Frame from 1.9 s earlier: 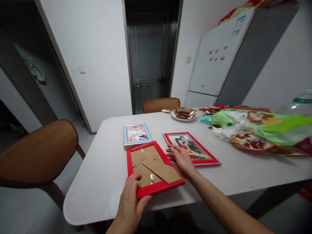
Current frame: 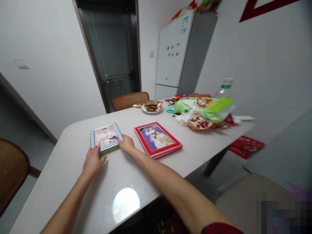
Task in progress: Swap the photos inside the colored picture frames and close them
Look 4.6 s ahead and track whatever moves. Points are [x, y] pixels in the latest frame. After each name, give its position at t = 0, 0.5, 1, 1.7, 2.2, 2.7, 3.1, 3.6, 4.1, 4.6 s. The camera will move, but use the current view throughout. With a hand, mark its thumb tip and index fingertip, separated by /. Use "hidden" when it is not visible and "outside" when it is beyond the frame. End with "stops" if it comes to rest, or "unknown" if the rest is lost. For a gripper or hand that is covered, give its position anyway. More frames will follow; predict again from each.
light blue picture frame: [106, 136] [118, 139] [121, 179] [118, 184] stops
brown backing board of blue frame: hidden hidden [129, 177] [114, 184] stops
pink portrait photo with beige back: [106, 136] [113, 138] hidden hidden hidden hidden hidden hidden hidden hidden
right hand: [120, 141]/[122, 135] [117, 147]/[118, 145] [111, 224]/[101, 205] [106, 228]/[98, 215] [129, 167]/[127, 167] [103, 192]/[104, 190] [101, 188]/[104, 188] [115, 194]/[110, 195] [113, 182]/[112, 181] [115, 166]/[118, 168]

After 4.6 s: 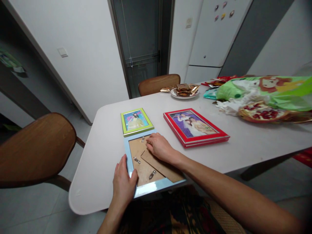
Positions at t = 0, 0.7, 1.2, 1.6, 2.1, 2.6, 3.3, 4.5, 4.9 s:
light blue picture frame: [151, 162] [153, 163] [151, 160] [160, 160] [157, 157] [155, 160] [151, 163] stops
brown backing board of blue frame: [150, 161] [137, 158] [102, 177] [96, 182] [96, 182] [96, 182] [96, 182] [106, 176] [105, 181]
pink portrait photo with beige back: hidden hidden [150, 158] [155, 157] [126, 157] [128, 164] [124, 148] [150, 160] [152, 160]
left hand: [133, 168]/[125, 155] [128, 160]/[127, 156] [91, 178]/[90, 174] [129, 172]/[122, 157] [120, 169]/[114, 154] [115, 183]/[111, 175] [122, 163]/[123, 152] [115, 202]/[109, 179] [102, 204]/[96, 184]
right hand: [146, 145]/[149, 147] [139, 161]/[138, 154] [163, 151]/[162, 141] [166, 144]/[164, 129] [165, 143]/[164, 133] [161, 146]/[160, 139] [141, 148]/[140, 139] [137, 166]/[135, 155] [115, 201]/[109, 180]

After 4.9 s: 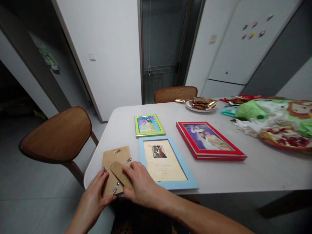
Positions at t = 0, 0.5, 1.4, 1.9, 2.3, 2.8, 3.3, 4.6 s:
brown backing board of blue frame: [117, 171] [163, 160] [162, 158] [163, 159] [161, 159] [159, 159] [161, 158] [162, 159]
left hand: [112, 190]/[109, 172] [158, 183]/[154, 162] [161, 188]/[155, 172] [161, 190]/[156, 178] stops
right hand: [126, 189]/[123, 170] [179, 176]/[172, 164] [171, 155]/[172, 155] [160, 144]/[159, 144] [154, 140]/[155, 142] [153, 138]/[156, 141] [150, 159]/[150, 161] [153, 140]/[155, 142]

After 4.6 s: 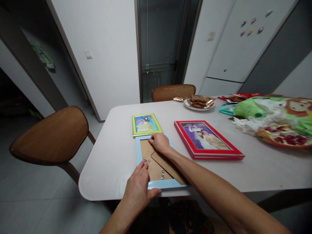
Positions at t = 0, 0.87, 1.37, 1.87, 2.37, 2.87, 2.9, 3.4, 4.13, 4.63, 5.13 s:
light blue picture frame: [159, 161] [158, 162] [162, 157] [186, 142] [207, 130] [206, 134] stops
lime green picture frame: [147, 125] [147, 125] [147, 125] [147, 125] [147, 125] [148, 123] [148, 123] [149, 155] [147, 153] [158, 160] [156, 157]
brown backing board of green frame: hidden hidden hidden hidden hidden hidden hidden hidden [149, 151] [157, 154] [156, 155]
photo of woman in yellow dress: [146, 124] [146, 124] [146, 124] [146, 124] [146, 124] [148, 122] [147, 122] [148, 153] hidden hidden hidden
left hand: [156, 191]/[151, 180] [159, 193]/[153, 173] [153, 184]/[152, 179] [197, 158]/[177, 135] [204, 145]/[199, 138] [162, 133]/[153, 128] [161, 134]/[152, 129] [156, 190]/[152, 171] [145, 172]/[127, 155] [141, 184]/[136, 170] [151, 187]/[150, 173]
right hand: [150, 140]/[152, 141] [151, 139]/[151, 139] [180, 140]/[176, 139] unknown

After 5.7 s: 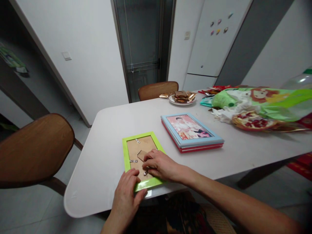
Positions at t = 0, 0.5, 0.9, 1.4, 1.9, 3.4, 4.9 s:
brown backing board of green frame: [145, 159] [148, 159] [145, 158] [144, 160] [144, 159] [108, 174] [103, 177]
photo of woman in yellow dress: hidden hidden hidden hidden hidden [148, 158] [120, 161]
left hand: [143, 189]/[142, 185] [143, 189]/[142, 185] [144, 188]/[142, 185] [143, 189]/[141, 185] [142, 190]/[141, 184] [95, 176]/[88, 167] [109, 172]/[105, 163]
right hand: [148, 169]/[144, 169] [155, 147]/[154, 151] [132, 160]/[134, 162] [139, 142]/[140, 144] [138, 142]/[136, 143] [162, 150]/[161, 139] [157, 149]/[155, 142]

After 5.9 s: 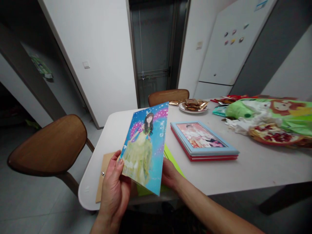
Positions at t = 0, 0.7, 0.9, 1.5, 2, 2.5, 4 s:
brown backing board of green frame: [108, 174] [108, 174] [108, 174] [108, 174] [108, 174] [108, 174] [151, 163]
photo of woman in yellow dress: [145, 148] [160, 161] [157, 157] [157, 160] [156, 162] [154, 163] hidden
left hand: [125, 159]/[123, 152] [147, 176]/[148, 166] [158, 186]/[162, 182] [154, 190]/[148, 170] [154, 194]/[152, 176] [156, 193]/[154, 178] [152, 184]/[151, 172]
right hand: [150, 152]/[143, 147] [157, 142]/[151, 139] [159, 141]/[156, 139] [156, 147]/[157, 143] [154, 148]/[157, 144] [152, 163]/[153, 154] [168, 173]/[159, 164]

